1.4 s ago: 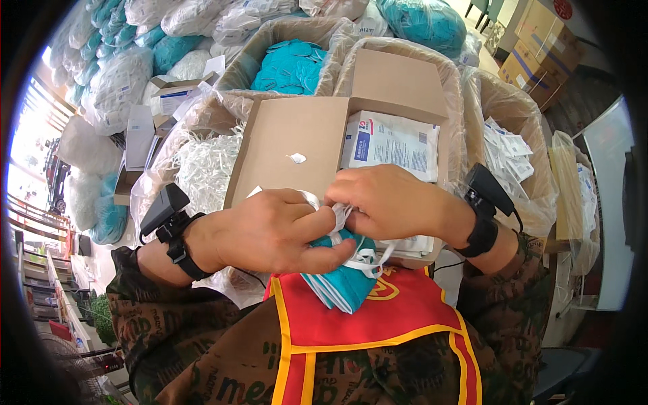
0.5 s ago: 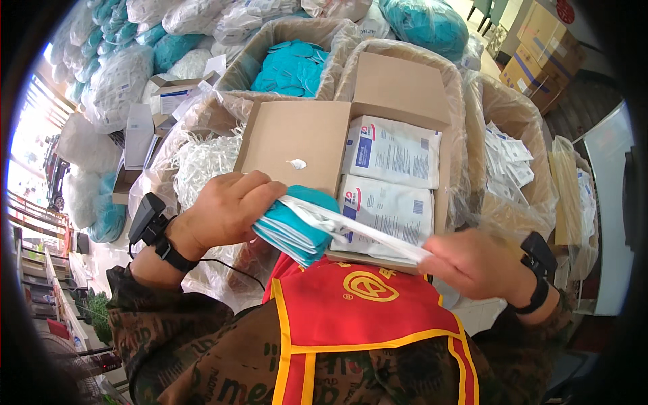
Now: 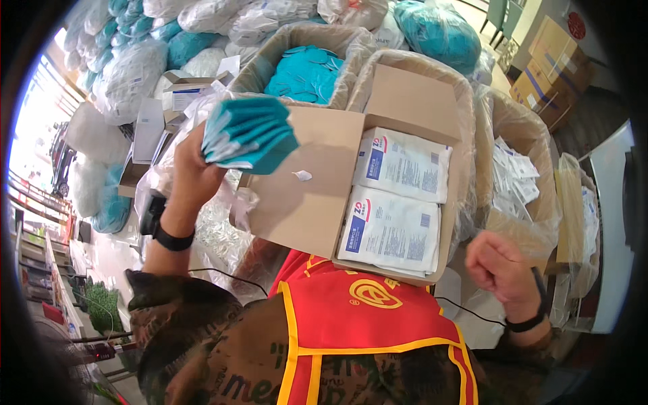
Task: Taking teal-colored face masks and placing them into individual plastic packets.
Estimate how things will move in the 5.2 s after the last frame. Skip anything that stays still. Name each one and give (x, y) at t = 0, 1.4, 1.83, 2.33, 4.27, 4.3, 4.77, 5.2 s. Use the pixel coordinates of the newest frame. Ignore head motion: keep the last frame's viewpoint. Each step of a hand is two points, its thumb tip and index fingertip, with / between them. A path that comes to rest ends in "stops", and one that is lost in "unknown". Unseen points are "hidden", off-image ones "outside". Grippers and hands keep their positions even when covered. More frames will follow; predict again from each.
stack of teal face masks: (250, 135) (325, 72) (297, 73) (301, 68) (328, 89) (330, 89) (332, 75) (316, 64)
left hand: (230, 146)/(229, 127) (268, 71)/(329, 60) (242, 72)/(297, 59) (254, 73)/(300, 60) (277, 74)/(319, 63) (277, 72)/(321, 63) (284, 68)/(323, 65) (266, 60)/(307, 56)
right hand: (480, 247)/(474, 264) (356, 225)/(344, 217) (374, 229)/(361, 245) (361, 247)/(347, 242) (348, 245)/(339, 244) (349, 241)/(339, 240) (349, 230)/(339, 206) (347, 222)/(340, 223)

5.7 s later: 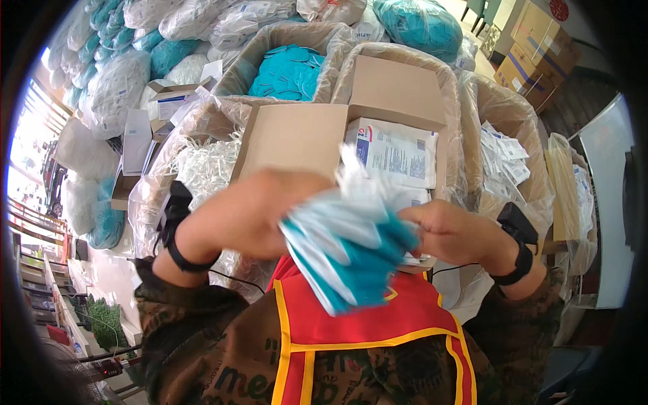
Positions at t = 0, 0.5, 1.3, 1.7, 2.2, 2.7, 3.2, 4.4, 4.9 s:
stack of teal face masks: (346, 251) (299, 244) (319, 106) (335, 70) (253, 47) (348, 264) (257, 141) (381, 224) (421, 136)
left hand: (316, 237)/(337, 200) (269, 224)/(274, 205) (287, 106)/(300, 84) (291, 63)/(331, 50) (227, 60)/(260, 50) (316, 248)/(344, 223) (244, 143)/(244, 118) (368, 213)/(369, 167) (356, 182)/(357, 143)
right hand: (394, 239)/(391, 245) (439, 298)/(446, 299) (394, 152)/(380, 177) (390, 199)/(340, 234) (364, 235)/(360, 253) (414, 240)/(408, 258) (497, 264)/(492, 271) (423, 217)/(430, 175) (451, 135)/(446, 109)

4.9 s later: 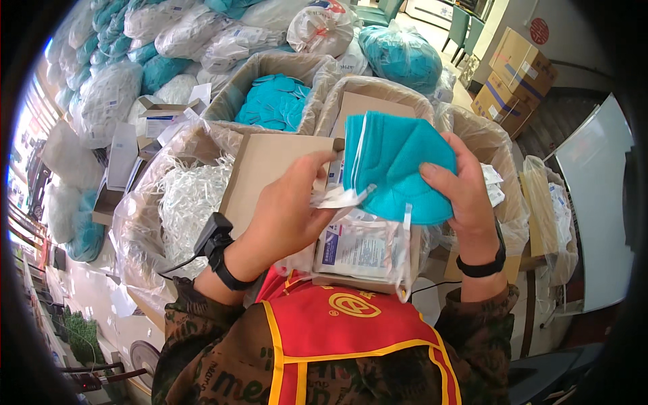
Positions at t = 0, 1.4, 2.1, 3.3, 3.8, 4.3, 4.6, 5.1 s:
stack of teal face masks: (398, 167) (349, 188) (333, 297) (358, 216) (291, 258) (329, 163) (359, 149) (362, 238)
bunch of white elastic straps: hidden (377, 216) (366, 343) (372, 232) (409, 336) (397, 197) (347, 233) (380, 227)
left hand: (340, 208)/(342, 173) (317, 211)/(329, 195) (299, 328)/(296, 321) (340, 244)/(342, 220) (252, 287)/(249, 279) (298, 204)/(296, 191) (325, 192)/(333, 179) (355, 257)/(350, 237)
right hand: (424, 166)/(420, 143) (390, 242)/(386, 237) (413, 346)/(422, 338) (382, 248)/(387, 239) (424, 348)/(433, 337) (396, 196)/(377, 187) (348, 234)/(334, 222) (391, 244)/(398, 239)

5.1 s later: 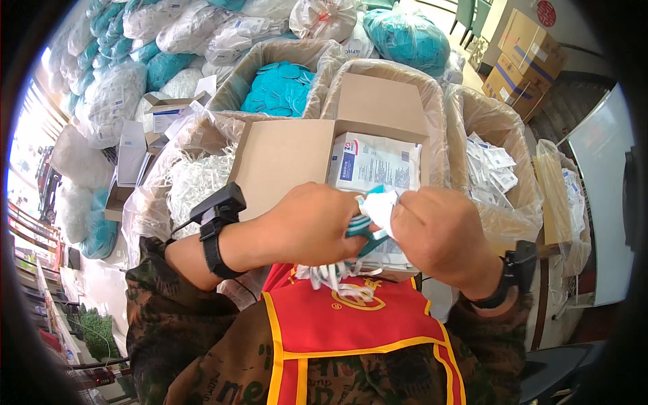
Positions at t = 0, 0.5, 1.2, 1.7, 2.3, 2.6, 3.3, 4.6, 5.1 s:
stack of teal face masks: (364, 223) (345, 299) (341, 186) (282, 241) (341, 157) (348, 202) (329, 176) (348, 229) (339, 295)
bunch of white elastic straps: (381, 210) (408, 336) (395, 234) (455, 332) (357, 222) (379, 252) (406, 196) (401, 223) (400, 360)
left hand: (357, 243)/(352, 221) (311, 333)/(301, 325) (320, 226)/(314, 204) (258, 277)/(254, 263) (313, 201)/(316, 182) (336, 238)/(334, 215) (319, 197)/(300, 187) (338, 244)/(348, 217) (295, 309)/(312, 300)
right hand: (393, 228)/(400, 223) (411, 362)/(428, 340) (392, 256)/(387, 249) (453, 355)/(438, 339) (343, 229)/(334, 216) (367, 269)/(363, 241) (398, 215)/(389, 195) (388, 254)/(388, 207) (401, 387)/(382, 369)

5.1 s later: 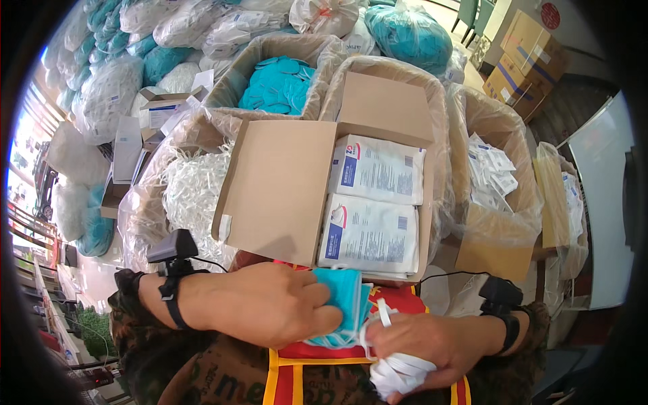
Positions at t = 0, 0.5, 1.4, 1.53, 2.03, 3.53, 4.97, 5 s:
stack of teal face masks: (339, 306) (224, 191) (342, 194) (345, 224) (275, 249) (250, 223) hidden hidden
bunch of white elastic straps: (400, 371) (521, 260) (405, 219) (371, 271) (466, 318) (479, 270) (237, 169) (211, 159)
left hand: (295, 320)/(312, 311) (208, 216)/(206, 202) (327, 216)/(329, 194) (354, 255)/(371, 222) (254, 287)/(262, 274) (243, 250)/(250, 227) (224, 180)/(231, 150) (205, 172)/(210, 141)
right hand: (401, 397)/(383, 380) (520, 258)/(500, 241) (371, 261)/(364, 213) (366, 291)/(353, 240) (460, 353)/(450, 326) (469, 317)/(457, 284) (341, 266)/(320, 229) (349, 261)/(329, 228)

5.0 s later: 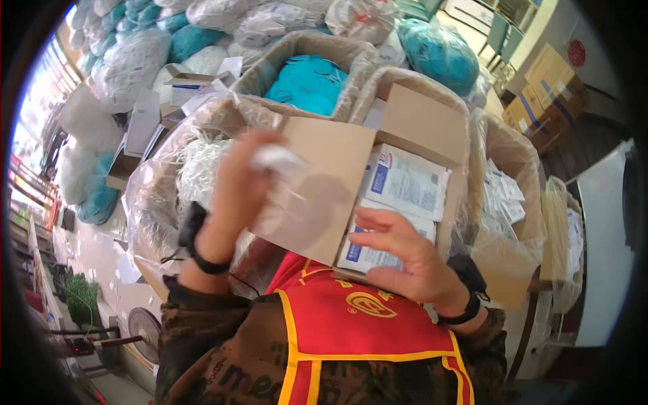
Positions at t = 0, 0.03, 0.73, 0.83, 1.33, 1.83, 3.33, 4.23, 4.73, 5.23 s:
bunch of white elastic straps: (277, 160) (250, 144) hidden hidden hidden hidden hidden hidden hidden hidden
white printed plastic mask packet: (407, 182) (407, 182) (407, 182) (401, 182) (402, 184) (401, 187) (430, 241) (438, 254) (415, 235) (431, 239)
left hand: (261, 168)/(275, 138) (240, 156)/(254, 126) (372, 238)/(388, 214) (382, 239)/(395, 214) (381, 242)/(390, 222) (379, 240)/(386, 230) (410, 191)/(403, 198) (403, 219)/(403, 215) (378, 177)/(375, 180) (377, 233)/(389, 213)
right hand: (372, 272)/(358, 234) (379, 268)/(367, 234) (398, 191)/(403, 162) (397, 193)/(401, 158) (397, 176)/(399, 159) (394, 171)/(397, 159) (421, 222)/(421, 222) (418, 226)/(429, 219) (408, 270)/(413, 273) (420, 238)/(429, 235)

